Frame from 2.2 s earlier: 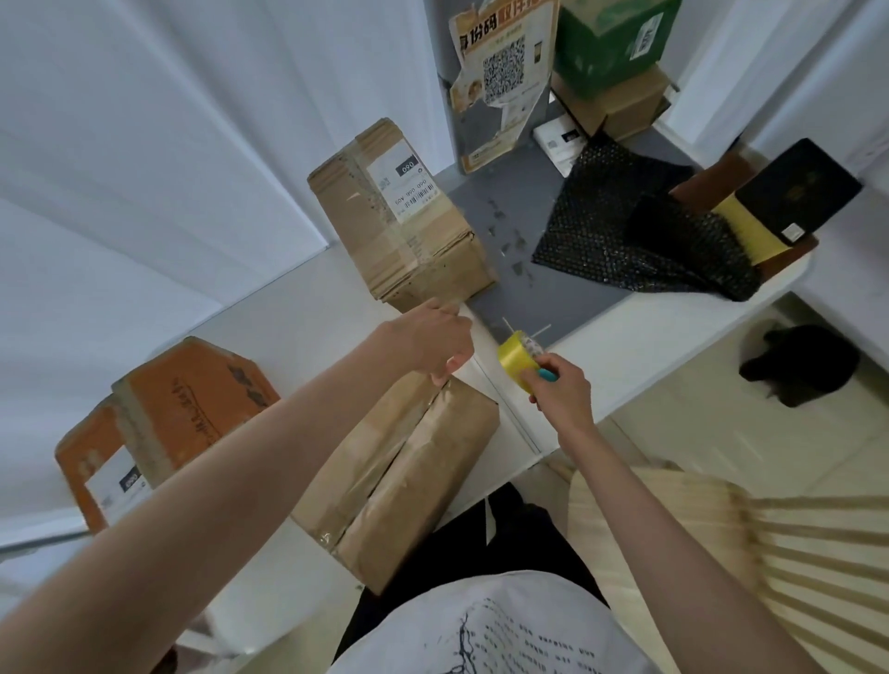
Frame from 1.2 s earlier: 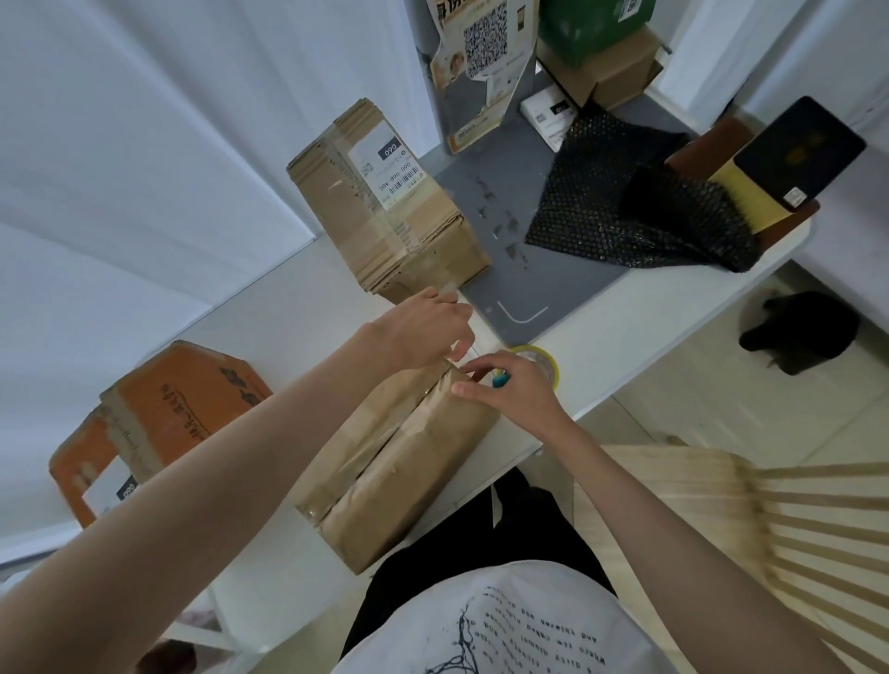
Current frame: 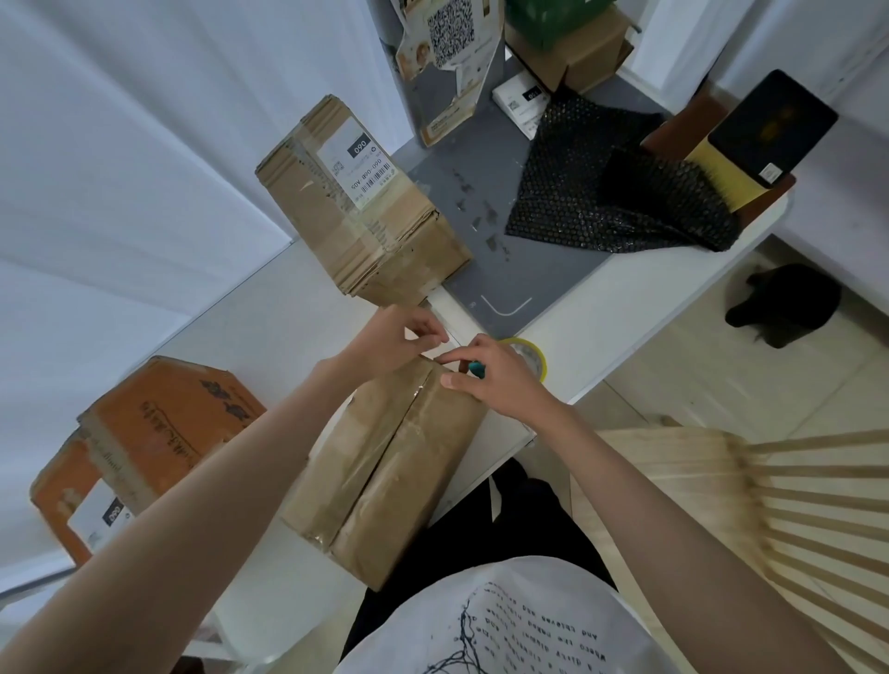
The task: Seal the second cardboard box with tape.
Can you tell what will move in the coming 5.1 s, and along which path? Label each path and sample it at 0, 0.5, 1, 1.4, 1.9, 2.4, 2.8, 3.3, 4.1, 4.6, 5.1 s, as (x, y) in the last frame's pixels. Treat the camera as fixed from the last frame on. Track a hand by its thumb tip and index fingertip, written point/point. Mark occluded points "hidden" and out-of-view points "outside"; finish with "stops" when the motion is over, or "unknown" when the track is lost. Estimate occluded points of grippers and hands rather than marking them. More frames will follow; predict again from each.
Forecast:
yellow tape roll: (518, 363) (512, 368) (508, 333) (409, 282) (335, 327) (340, 333) (353, 338) (361, 352) (355, 352) (368, 342) (363, 344)
small teal cutter: (475, 368) (526, 382) (546, 362) (473, 323) (415, 352) (406, 364) (413, 369) (417, 381) (415, 384) (420, 377) (411, 387)
left hand: (439, 340)/(443, 343) (439, 368)/(441, 363) (444, 341)/(439, 298) (424, 302)/(395, 222) (364, 341)/(317, 266) (348, 354)/(321, 280) (351, 320)/(308, 280) (295, 322)/(293, 301) (309, 340)/(286, 308) (301, 318)/(320, 298) (275, 336)/(300, 323)
right hand: (438, 374)/(435, 357) (515, 400)/(510, 377) (519, 368)/(521, 359) (433, 332)/(437, 317) (374, 362)/(373, 347) (365, 373)/(360, 356) (373, 378)/(366, 354) (383, 386)/(366, 369) (383, 393)/(366, 366) (391, 384)/(374, 360) (382, 391)/(366, 368)

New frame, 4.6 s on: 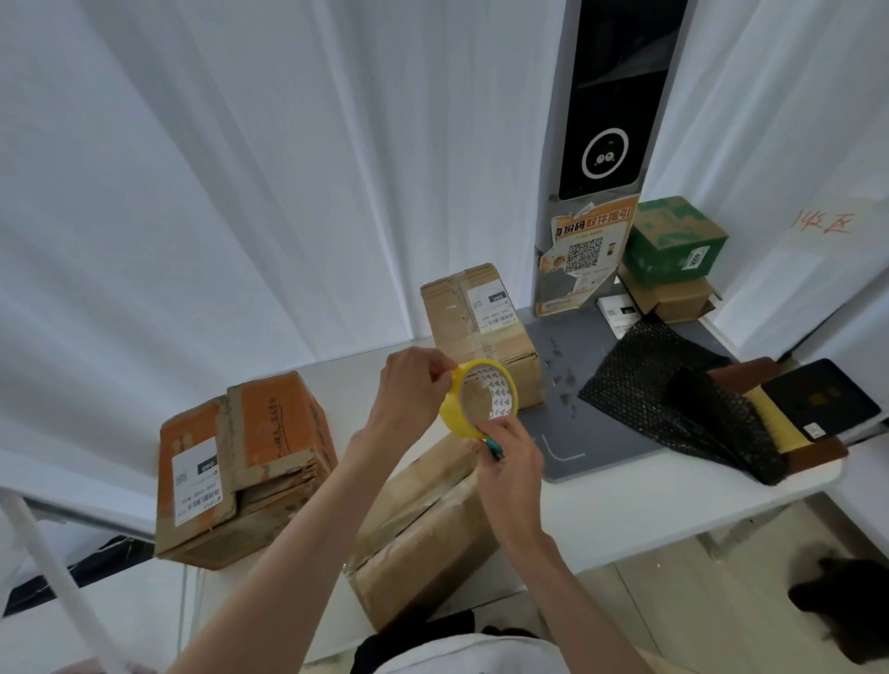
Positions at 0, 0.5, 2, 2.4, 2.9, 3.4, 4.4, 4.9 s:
yellow tape roll: (479, 399) (476, 399) (471, 406) (464, 406) (457, 415) (461, 422) (494, 498) (493, 527)
small teal cutter: (493, 446) (484, 450) (492, 455) (498, 444) (502, 447) (513, 442) (530, 492) (539, 519)
left hand: (440, 372)/(455, 366) (420, 376)/(435, 376) (437, 387)/(434, 394) (451, 396)/(441, 400) (446, 391)/(433, 386) (432, 391)/(422, 391) (382, 411)/(382, 403) (408, 409)/(407, 397)
right hand: (471, 443)/(469, 420) (463, 445)/(461, 422) (458, 447)/(463, 429) (466, 431)/(471, 420) (466, 425)/(470, 420) (475, 420)/(483, 432) (475, 480)/(489, 489) (495, 527)/(505, 539)

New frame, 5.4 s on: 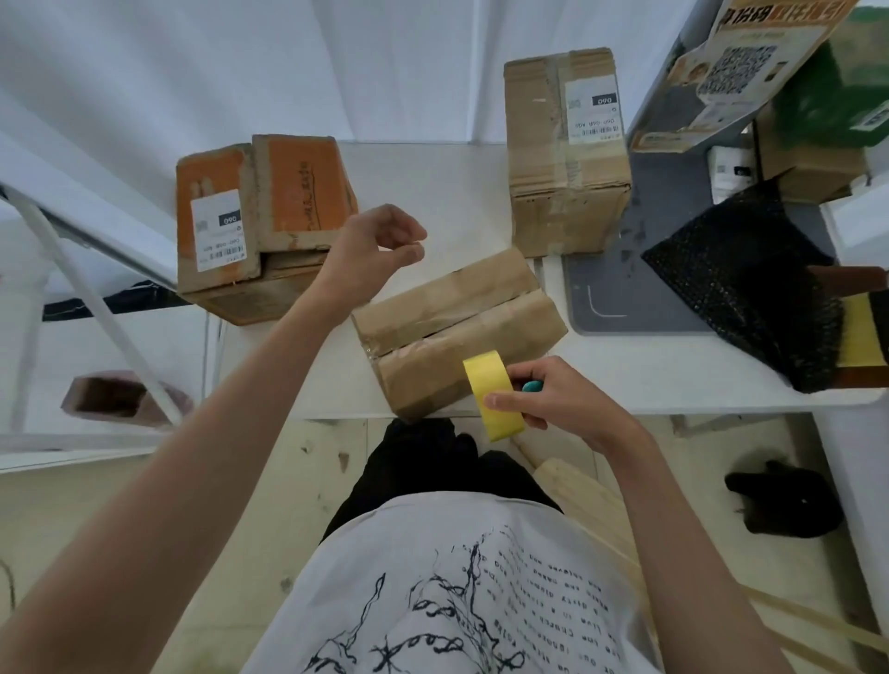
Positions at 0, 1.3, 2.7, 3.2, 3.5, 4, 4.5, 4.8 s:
plain brown cardboard box: (456, 332) (456, 332) (473, 329) (464, 323) (457, 313) (458, 296) (464, 280) (481, 292)
yellow tape roll: (493, 395) (529, 378) (543, 393) (540, 388) (535, 375) (534, 354) (534, 303) (543, 276)
small teal cutter: (532, 386) (567, 369) (572, 390) (573, 395) (573, 396) (565, 351) hidden hidden
left hand: (421, 252)/(418, 238) (468, 335)/(433, 235) (474, 277)/(452, 270) (499, 279)/(502, 256) (517, 363)/(498, 273) (509, 336)/(486, 253) (497, 288)/(471, 218) (488, 278)/(462, 223)
right hand: (483, 395)/(481, 392) (518, 371)/(534, 389) (530, 392)/(546, 407) (533, 396)/(543, 404) (551, 360)/(563, 373) (569, 353)/(578, 351) (558, 307)/(550, 320) (552, 268)/(558, 293)

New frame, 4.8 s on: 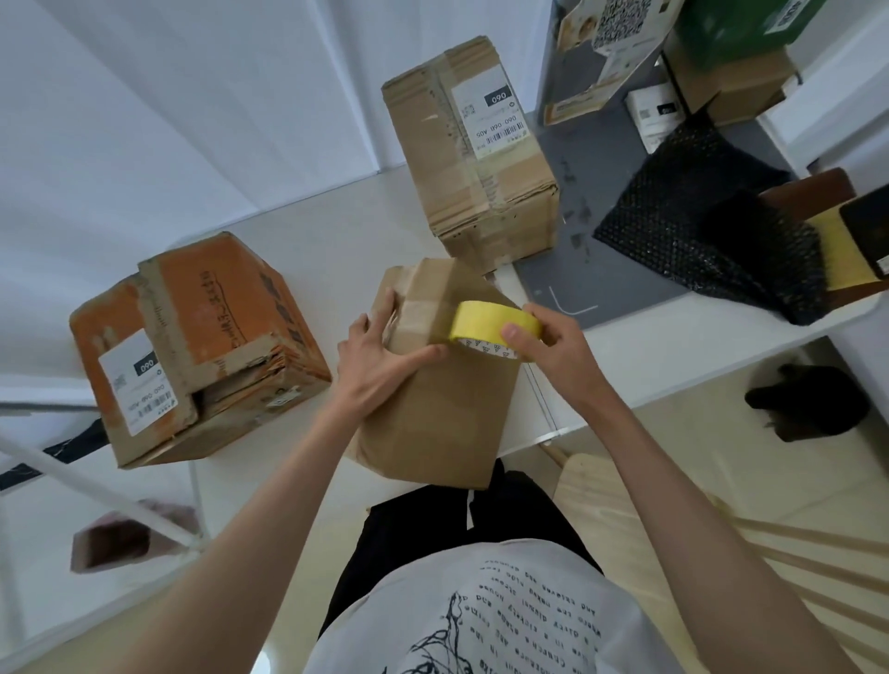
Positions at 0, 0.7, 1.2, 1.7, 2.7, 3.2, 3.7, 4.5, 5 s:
plain brown cardboard box: (433, 375) (441, 374) (438, 367) (436, 372) (420, 378) (416, 374) (412, 366) (388, 369) (377, 376)
yellow tape roll: (495, 329) (522, 330) (558, 338) (546, 351) (533, 355) (527, 355) (492, 317) (352, 286) (339, 295)
left hand: (438, 347)/(393, 287) (412, 339)/(396, 305) (402, 332)/(400, 310) (400, 336)/(403, 322) (510, 361)/(441, 303) (496, 375)/(426, 299) (454, 340)/(383, 278) (344, 326)/(336, 304) (323, 335)/(308, 314)
right hand: (501, 323)/(518, 343) (525, 319)/(540, 338) (532, 324)/(555, 339) (518, 338)/(547, 355) (499, 337)/(523, 339) (495, 337)/(521, 335) (490, 292)/(512, 314) (365, 299)/(380, 265) (367, 295)/(360, 273)

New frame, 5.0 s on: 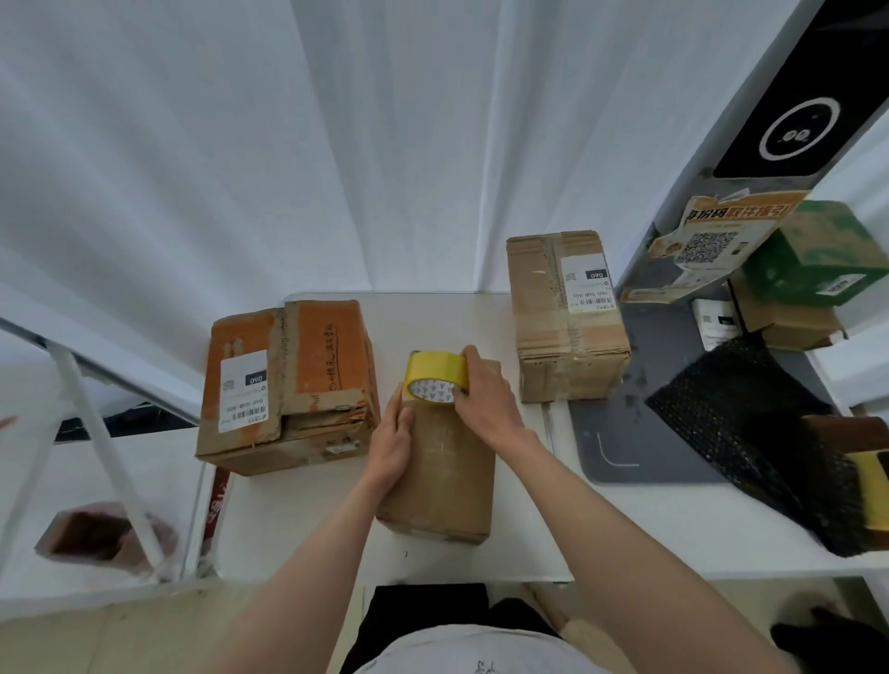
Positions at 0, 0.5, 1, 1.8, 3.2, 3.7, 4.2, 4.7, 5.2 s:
plain brown cardboard box: (439, 456) (443, 446) (447, 443) (448, 442) (440, 439) (467, 452) stops
yellow tape roll: (436, 378) (474, 380) (475, 382) (497, 382) (542, 428) (503, 402) (466, 401) (534, 403) (534, 413)
left hand: (406, 405)/(397, 384) (418, 411)/(399, 374) (448, 428)/(427, 379) (485, 443)/(434, 376) (496, 441)/(451, 379) (439, 424)/(420, 393) (454, 430)/(418, 384) (448, 430)/(422, 386) (449, 432)/(441, 395)
right hand: (457, 386)/(459, 367) (497, 393)/(496, 373) (489, 391)/(498, 379) (519, 398)/(520, 386) (557, 433)/(557, 426) (514, 406)/(519, 403) (466, 413)/(485, 392) (550, 402)/(550, 389) (553, 420)/(552, 406)

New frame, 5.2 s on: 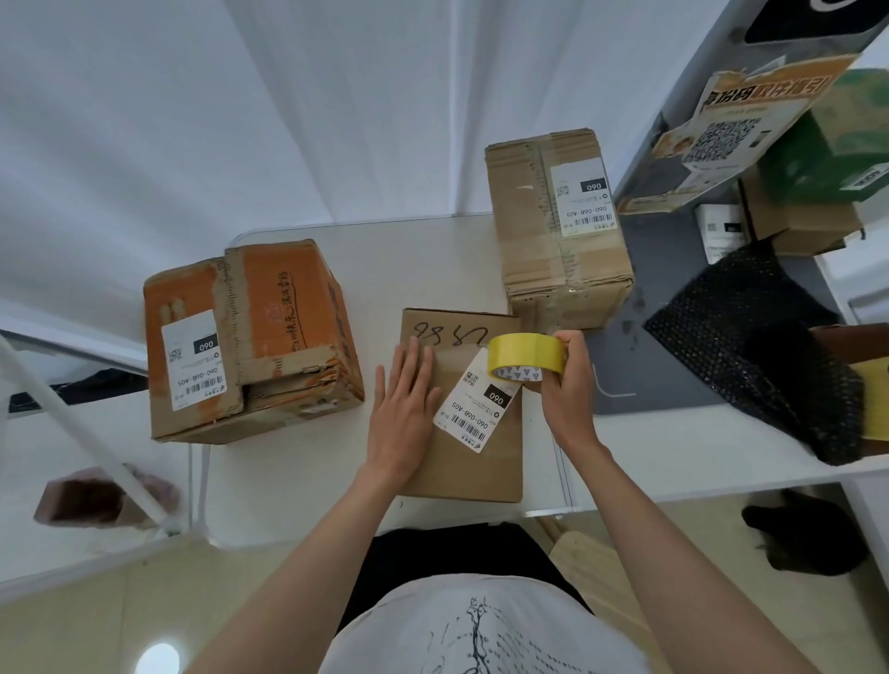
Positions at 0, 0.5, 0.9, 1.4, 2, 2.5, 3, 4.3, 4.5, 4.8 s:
yellow tape roll: (526, 357) (523, 356) (525, 357) (575, 369) (565, 377) (559, 372) (535, 345) (486, 347) (513, 349) (529, 350)
left hand: (434, 386)/(422, 345) (464, 389)/(438, 348) (500, 401)/(453, 345) (501, 404)/(461, 345) (548, 412)/(472, 345) (542, 411)/(469, 339) (488, 389)/(435, 333) (479, 407)/(421, 345) (487, 414)/(421, 344) (486, 413)/(424, 343)
right hand: (547, 364)/(546, 348) (541, 358)/(543, 350) (540, 359)/(541, 345) (592, 380)/(589, 360) (550, 393)/(557, 382) (538, 373)/(514, 378) (519, 356)/(531, 354) (502, 353)/(509, 343) (531, 348)/(533, 340) (558, 357)/(556, 332)

